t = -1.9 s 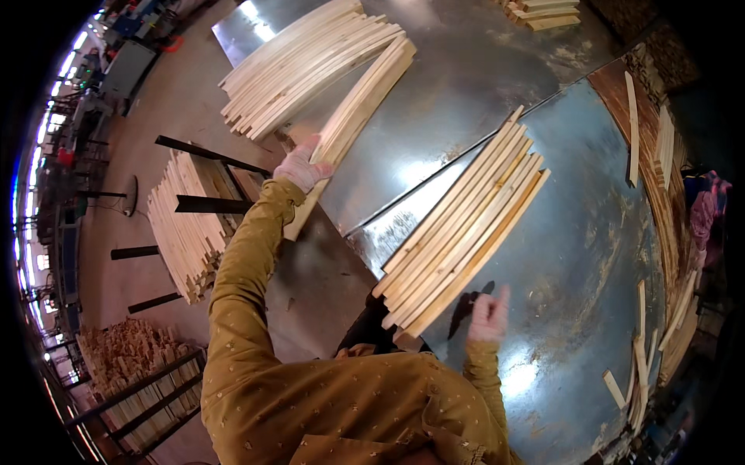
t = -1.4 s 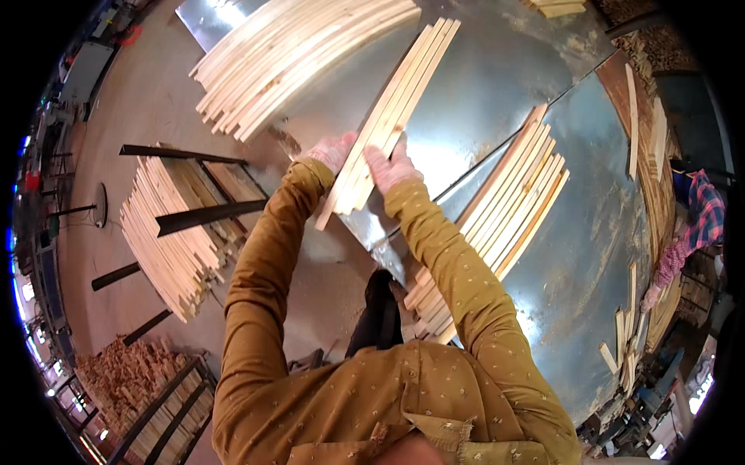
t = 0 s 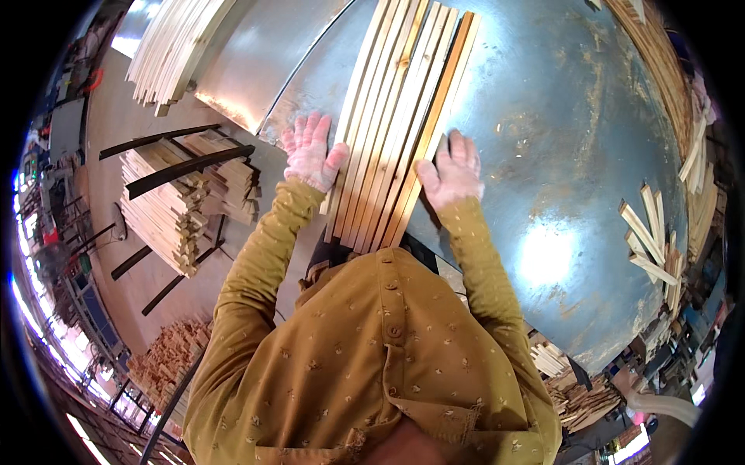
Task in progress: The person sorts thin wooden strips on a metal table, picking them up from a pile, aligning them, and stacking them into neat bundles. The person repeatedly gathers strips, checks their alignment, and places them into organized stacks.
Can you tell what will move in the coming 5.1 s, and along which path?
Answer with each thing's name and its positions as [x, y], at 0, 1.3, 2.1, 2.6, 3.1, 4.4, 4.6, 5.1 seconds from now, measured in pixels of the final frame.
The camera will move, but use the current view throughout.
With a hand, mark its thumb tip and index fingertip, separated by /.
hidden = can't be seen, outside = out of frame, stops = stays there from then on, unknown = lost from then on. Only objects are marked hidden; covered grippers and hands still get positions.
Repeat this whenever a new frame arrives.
wide bundle of wooden strips: [399, 126] [128, 235] [141, 272] [126, 245] [144, 196] hidden hidden hidden
thin wooden strip: [438, 134] [136, 207] [146, 255] hidden hidden hidden hidden hidden
left hand: [354, 148]/[333, 117] [152, 234]/[150, 235] [153, 282]/[153, 281] [143, 247]/[140, 247] [154, 191]/[162, 195] [587, 163]/[591, 136] [632, 222]/[638, 199] [649, 214]/[655, 194]
right hand: [412, 164]/[444, 136] [140, 225]/[143, 199] [155, 274]/[152, 250] [139, 240]/[142, 209] [154, 169]/[160, 146] [542, 286]/[555, 291] [581, 303]/[586, 317] [619, 256]/[628, 273]

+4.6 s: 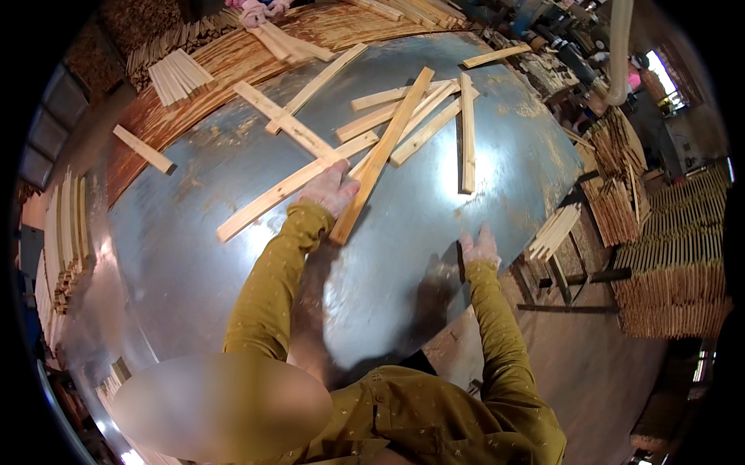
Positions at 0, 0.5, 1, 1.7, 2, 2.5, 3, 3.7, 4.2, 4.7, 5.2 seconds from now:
long orange-toned wooden strip: [383, 153] [383, 153] [413, 205] [410, 189] [418, 185] [412, 194] [404, 209] [401, 235] stops
bunch of pale wooden strips: [407, 116] [416, 111] [391, 159] [392, 144] [391, 145] [391, 139] [388, 149] [402, 185] stops
pair of wooden strips: hidden hidden hidden hidden hidden hidden [152, 147] [270, 254] [264, 291] [225, 317] [231, 336]
pair of pale wooden strips: hidden hidden hidden hidden hidden hidden hidden [325, 229] [298, 262] [292, 243] [276, 328]
flat wooden strip: [293, 186] [293, 186] [293, 186] [293, 186] [293, 186] [293, 186] [293, 186] [293, 186] [293, 186] [293, 186] [359, 332]
left hand: [352, 184]/[336, 163] [382, 113]/[363, 101] [407, 218]/[388, 216] [310, 133]/[287, 118] [301, 125]/[287, 118] [313, 206]/[297, 193] [171, 160]/[153, 180] [291, 299]/[292, 291] [306, 344]/[293, 329] [287, 377]/[263, 379] [309, 360]/[291, 340]
right hand: [462, 234]/[486, 221] [430, 159]/[455, 142] [430, 189]/[430, 174] [401, 204]/[391, 193] [410, 205]/[402, 195] [400, 211]/[398, 186] [366, 230]/[382, 192] [341, 235]/[334, 227] [290, 267]/[300, 248] [314, 280]/[313, 251] [405, 260]/[380, 233]

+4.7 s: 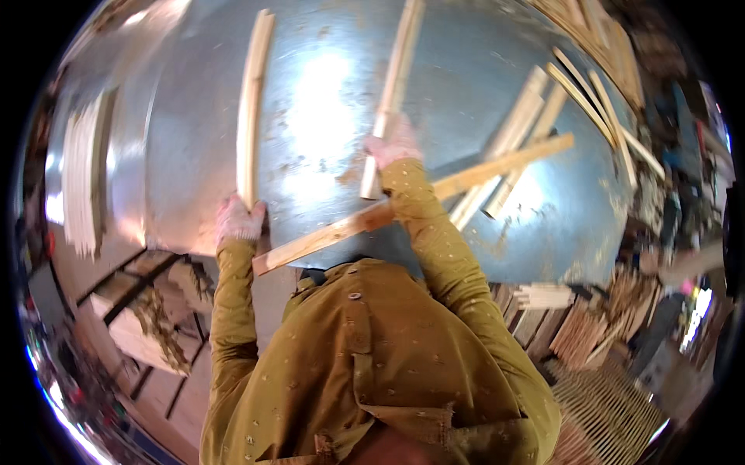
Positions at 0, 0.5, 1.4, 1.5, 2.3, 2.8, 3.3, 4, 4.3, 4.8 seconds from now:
long orange-toned wooden strip: [477, 174] [472, 179] [411, 87] [399, 133] [456, 139] [501, 159] [518, 192] [487, 157] [432, 137] [316, 122]
bunch of pale wooden strips: [509, 145] [509, 145] [509, 145] [509, 145] [509, 145] [509, 145] [509, 145] [465, 148] [410, 129] [297, 121]
pair of wooden strips: [250, 110] [247, 128] [247, 128] [247, 128] [247, 128] [247, 128] [247, 128] [247, 128] [247, 128] [245, 111]
pair of pale wooden strips: [392, 93] [302, 148] [223, 134] [294, 116] [294, 99] [171, 137] [174, 165] stops
flat wooden strip: [332, 232] [351, 216] [421, 114] [384, 118] hidden hidden hidden hidden hidden hidden
left hand: [262, 207]/[236, 193] [304, 207]/[302, 175] [246, 190]/[244, 178] [312, 177]/[304, 164] [303, 186]/[288, 173] [198, 193]/[166, 189] [464, 180]/[447, 133] [431, 200]/[424, 177] [404, 206]/[372, 174] [296, 211]/[255, 189]
right hand: [368, 140]/[389, 118] [454, 195]/[454, 156] [411, 132]/[420, 101] [378, 116]/[388, 102] [443, 150]/[454, 144] [463, 192]/[503, 185] [501, 205]/[501, 189] [477, 165]/[485, 152] [423, 155]/[423, 146] [297, 159]/[329, 131]

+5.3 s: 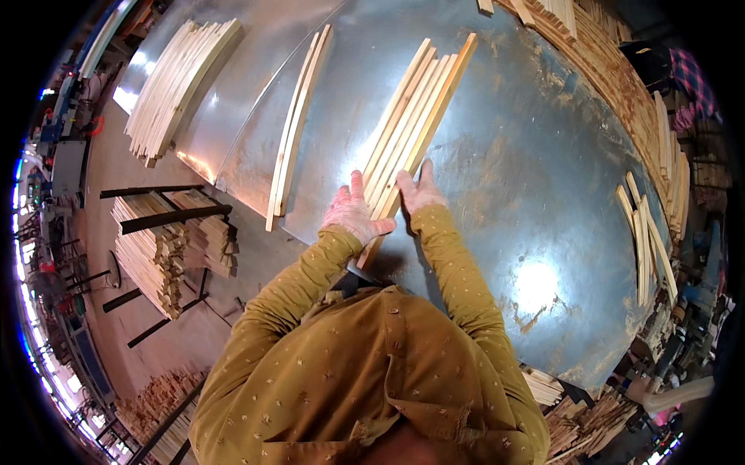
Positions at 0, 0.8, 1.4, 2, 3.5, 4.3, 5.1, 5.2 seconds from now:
long orange-toned wooden strip: [421, 145] [403, 140] [382, 134] [213, 107] hidden hidden hidden hidden
bunch of pale wooden strips: [407, 134] [423, 147] [398, 136] [225, 106] hidden hidden hidden hidden
pair of wooden strips: [393, 122] [441, 142] [417, 131] hidden hidden hidden hidden hidden
pair of pale wooden strips: [294, 126] [294, 126] [301, 114] [118, 229] [157, 293] hidden hidden hidden
left hand: [391, 225]/[351, 175] [386, 199]/[395, 200] [310, 169]/[292, 157] [153, 248]/[152, 249] [169, 302]/[172, 306] [194, 214]/[197, 197] [550, 288]/[550, 278] [578, 278]/[577, 265]
right hand: [399, 173]/[430, 164] [409, 183]/[432, 161] [377, 181]/[425, 157] [215, 140]/[246, 107] [204, 84]/[218, 70] [310, 282]/[333, 269] [589, 336]/[608, 339] [599, 327]/[620, 329]

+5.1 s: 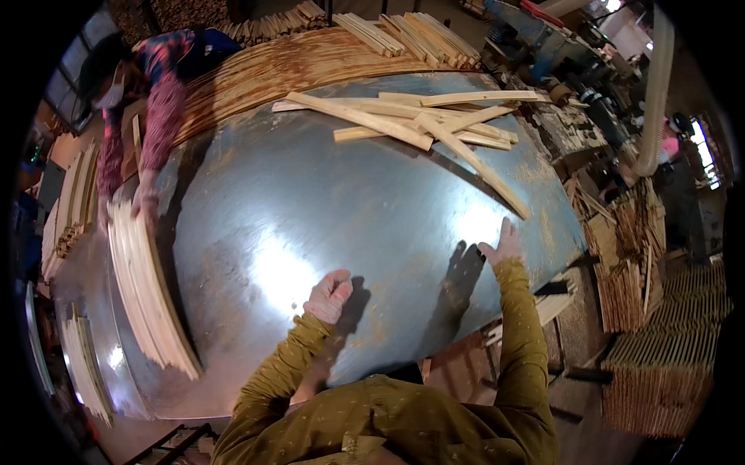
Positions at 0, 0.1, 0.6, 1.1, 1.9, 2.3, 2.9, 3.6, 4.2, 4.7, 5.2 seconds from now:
broad bundle of pale strips: [145, 291] [145, 291] [145, 291] [145, 291] [145, 291] [168, 305] [112, 354] [103, 366] [100, 360] stops
flat wooden strip: [361, 119] [361, 119] [361, 119] [353, 211] [277, 280] [277, 280] [277, 280] [277, 280] [270, 280] [229, 307] [161, 316]
flat pale wooden strip: [475, 163] [475, 163] [500, 119] [449, 109] [400, 202] [423, 216] stops
long knotty wooden strip: [361, 107] [361, 107] [361, 107] [335, 181] [266, 248] [266, 248] [266, 248] [266, 248] [266, 248] [266, 248] [199, 274]
loose bunch of wooden strips: [425, 130] [425, 130] [425, 130] [427, 178] [350, 259] stops
left hand: [348, 286]/[348, 275] [362, 246]/[358, 235] [413, 88]/[400, 78] [410, 162]/[387, 150] [254, 302]/[239, 302] [152, 319]/[152, 320] [115, 380]/[114, 383] [98, 372]/[90, 369] [140, 368]/[140, 359] [240, 343]/[252, 337] [188, 358]/[178, 357]
right hand: [483, 245]/[508, 219] [490, 223]/[513, 192] [525, 186]/[531, 170] [478, 149]/[483, 133] [411, 249]/[417, 212] [192, 325]/[201, 297] [133, 385]/[136, 354] [126, 389]/[123, 366] [271, 322]/[291, 292] [267, 311]/[278, 282] [214, 293]/[236, 299]

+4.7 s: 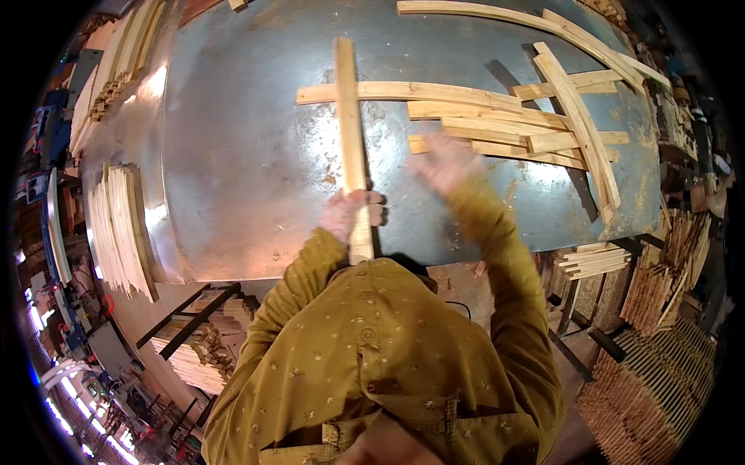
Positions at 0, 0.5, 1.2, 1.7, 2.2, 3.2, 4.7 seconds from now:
flat wooden strip: [353, 145] [231, 155] [224, 174] [224, 174] [224, 174] [224, 174] [206, 174]
flat pale wooden strip: [582, 126] [582, 126] [569, 105] [391, 105] [343, 146] [292, 154] [292, 154]
long knotty wooden strip: [407, 92] [312, 101] [371, 129] [364, 135] [337, 149] [283, 157] [283, 157]
left hand: [360, 192]/[368, 188] [259, 208]/[241, 208] [384, 168]/[378, 158] [378, 155]/[381, 156] [354, 169]/[360, 167] [424, 152]/[415, 145] [230, 227]/[208, 228]
right hand: [415, 158]/[428, 130] [335, 125]/[355, 139] [577, 173]/[600, 151] [406, 126]/[420, 110] [423, 180]/[423, 141] [440, 73]/[426, 96] [409, 143]/[407, 136]

